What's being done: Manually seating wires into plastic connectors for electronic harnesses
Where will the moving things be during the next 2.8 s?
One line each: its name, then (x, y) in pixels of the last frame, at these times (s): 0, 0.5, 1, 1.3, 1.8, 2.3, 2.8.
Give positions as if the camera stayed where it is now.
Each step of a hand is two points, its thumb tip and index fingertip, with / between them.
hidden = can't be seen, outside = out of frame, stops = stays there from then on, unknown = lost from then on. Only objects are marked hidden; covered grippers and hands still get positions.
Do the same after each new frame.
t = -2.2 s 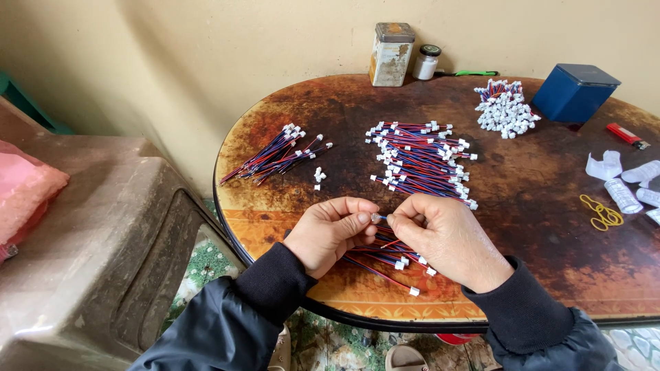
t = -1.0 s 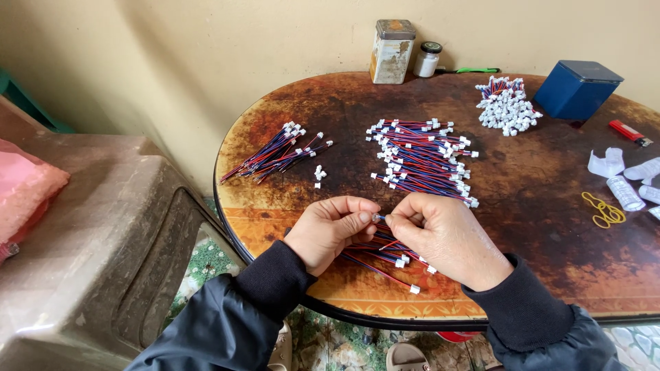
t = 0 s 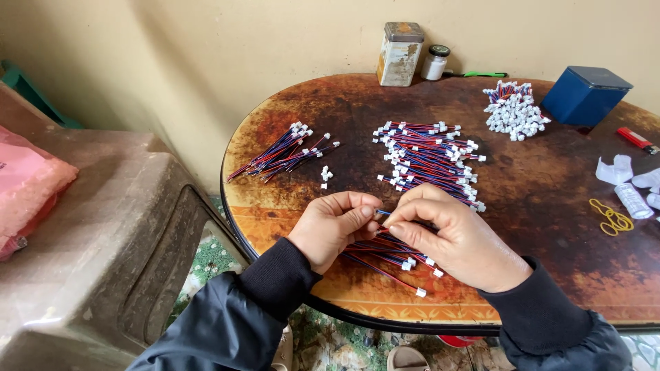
red and blue wire pair: (387, 213) (392, 215) (391, 214) (390, 213) (386, 209) (389, 209) (423, 184)
small white plastic connector: (375, 211) (379, 215) (379, 215) hidden hidden hidden (399, 177)
left hand: (373, 207)/(378, 206) (377, 210)/(383, 209) (378, 212)/(384, 209) (378, 210)/(383, 208) (375, 204)/(379, 203) (381, 204)/(386, 203) (381, 221)/(382, 201)
right hand: (392, 222)/(385, 224) (397, 218)/(402, 224) (398, 215)/(404, 222) (394, 214)/(401, 223) (390, 214)/(394, 219) (392, 212)/(396, 217) (411, 179)/(411, 179)

